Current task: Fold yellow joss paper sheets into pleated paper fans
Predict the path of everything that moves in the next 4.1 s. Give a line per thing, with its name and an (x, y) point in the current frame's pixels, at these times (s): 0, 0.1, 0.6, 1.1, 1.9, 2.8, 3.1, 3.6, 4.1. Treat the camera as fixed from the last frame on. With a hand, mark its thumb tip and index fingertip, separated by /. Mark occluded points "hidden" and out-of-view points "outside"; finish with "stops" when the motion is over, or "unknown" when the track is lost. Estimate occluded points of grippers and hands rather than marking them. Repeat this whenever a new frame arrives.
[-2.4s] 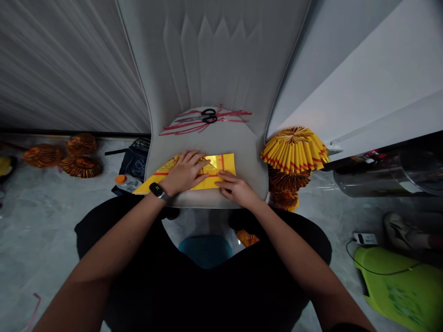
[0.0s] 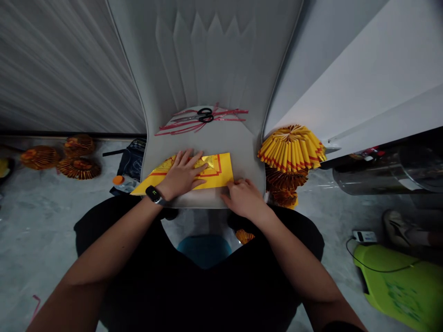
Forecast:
left hand: (204, 180)/(207, 165) (204, 180)/(208, 166) (201, 163)/(200, 149) (177, 165)/(177, 156) (170, 159)/(178, 155) (200, 163)/(206, 154) (195, 165)/(201, 163) (190, 170)/(198, 161) (199, 179)/(192, 158)
right hand: (221, 194)/(227, 190) (223, 188)/(229, 187) (206, 179)/(208, 175) (164, 219)/(158, 187) (171, 192)/(177, 171) (210, 156)/(208, 145) (210, 172)/(206, 162) (216, 185)/(205, 182) (208, 186)/(211, 174)

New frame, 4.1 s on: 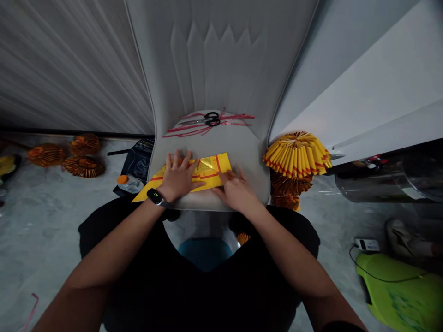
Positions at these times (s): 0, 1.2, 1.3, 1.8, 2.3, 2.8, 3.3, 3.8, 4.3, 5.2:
tied bundle of yellow joss paper: (188, 173) (198, 172) stops
left hand: (204, 181)/(198, 160) (189, 164)/(185, 154) (190, 163)/(188, 156) (192, 155)/(196, 151) (208, 167)/(211, 160) (208, 172)/(212, 171) (209, 177)/(211, 171) (213, 181)/(213, 165) (214, 178)/(208, 160) (209, 173)/(205, 159)
right hand: (214, 189)/(217, 177) (212, 166)/(215, 169) (210, 160)/(205, 165) (170, 214)/(167, 190) (221, 166)/(221, 156) (226, 185)/(216, 178) (220, 188)/(212, 181) (213, 188)/(210, 173) (221, 196)/(228, 175) (230, 175)/(234, 179)

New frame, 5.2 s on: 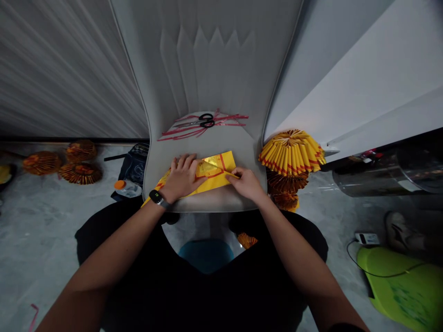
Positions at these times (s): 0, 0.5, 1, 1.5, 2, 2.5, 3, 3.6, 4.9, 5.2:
left hand: (205, 175)/(200, 160) (186, 148)/(187, 163) (182, 166)/(178, 169) (184, 163)/(178, 165) (194, 178)/(200, 171) (195, 186)/(206, 178) (203, 187)/(206, 169) (204, 188)/(205, 171) (209, 188)/(209, 175) (211, 185)/(210, 170)
right hand: (226, 175)/(230, 180) (181, 211)/(180, 179) (182, 212)/(173, 191) (218, 160)/(223, 150) (224, 166)/(223, 159) (225, 169)/(223, 159) (222, 185)/(212, 183) (218, 183)/(214, 174) (234, 177)/(233, 168) (239, 180)/(236, 169)

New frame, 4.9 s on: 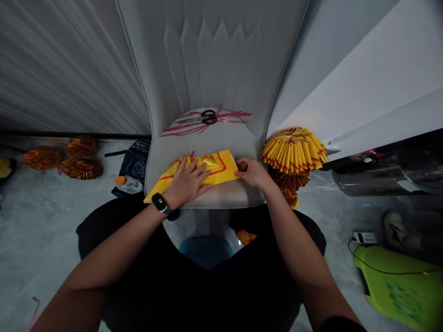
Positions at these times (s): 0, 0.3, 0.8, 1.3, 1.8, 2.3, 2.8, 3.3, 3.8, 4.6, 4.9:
tied bundle of yellow joss paper: (194, 172) (192, 172) (193, 172) (193, 173) (192, 172) (191, 171) (193, 172) (192, 172) (199, 173) (206, 178) (205, 192)
left hand: (210, 185)/(211, 171) (213, 181)/(212, 167) (213, 185)/(212, 168) (213, 183)/(210, 168) (211, 184)/(209, 168) (211, 180)/(208, 165) (183, 164)/(177, 160) (183, 162)/(179, 164) (188, 163)/(191, 155) (200, 182)/(197, 165) (201, 193)/(207, 172)
right hand: (235, 174)/(234, 165) (240, 177)/(238, 166) (237, 176)/(238, 176) (228, 178)/(235, 180) (210, 185)/(218, 168) (224, 176)/(232, 173) (198, 190)/(200, 161) (175, 216)/(167, 193) (189, 194)/(188, 172) (198, 192)/(200, 170) (206, 190)/(211, 165)

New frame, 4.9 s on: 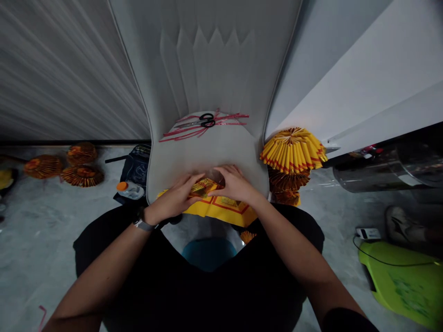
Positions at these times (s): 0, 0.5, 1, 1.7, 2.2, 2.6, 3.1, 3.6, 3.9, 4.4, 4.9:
tied bundle of yellow joss paper: (207, 196) (205, 178) (205, 175) (205, 177) stops
left hand: (203, 197)/(208, 176) (204, 187)/(201, 168) (206, 184)/(198, 170) (206, 188)/(200, 170) (207, 191)/(198, 175) (208, 194)/(201, 166) (205, 190)/(195, 175) (205, 190)/(195, 176) (204, 189)/(196, 177) (205, 193)/(208, 180) (200, 195)/(210, 180)
right hand: (208, 193)/(211, 168) (214, 177)/(208, 169) (205, 181)/(208, 177) (209, 183)/(207, 178) (211, 187)/(205, 180) (211, 185)/(207, 179) (213, 183)/(205, 172) (213, 182)/(212, 177) (213, 182)/(213, 179) (210, 183)/(211, 178) (210, 185)/(209, 180)

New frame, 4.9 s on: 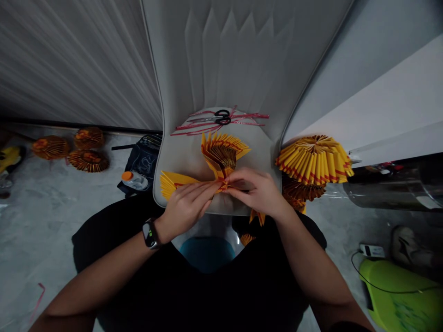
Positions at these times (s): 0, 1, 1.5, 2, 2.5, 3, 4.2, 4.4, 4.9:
tied bundle of yellow joss paper: (221, 182) (228, 191) (229, 192) (228, 193) (224, 183) (217, 183) (217, 185) stops
left hand: (212, 198)/(226, 184) (224, 204)/(226, 191) (226, 202)/(227, 198) (224, 209)/(226, 194) (212, 195)/(213, 192) (218, 197)/(210, 177) (218, 194)/(216, 180) (219, 197)/(219, 183) (215, 194)/(216, 184)
right hand: (225, 189)/(224, 183) (229, 200)/(234, 196) (228, 201)/(232, 194) (227, 204)/(230, 193) (221, 196)/(225, 172) (222, 192)/(218, 175) (220, 193)/(217, 181) (221, 191)/(222, 185) (219, 192)/(222, 189)

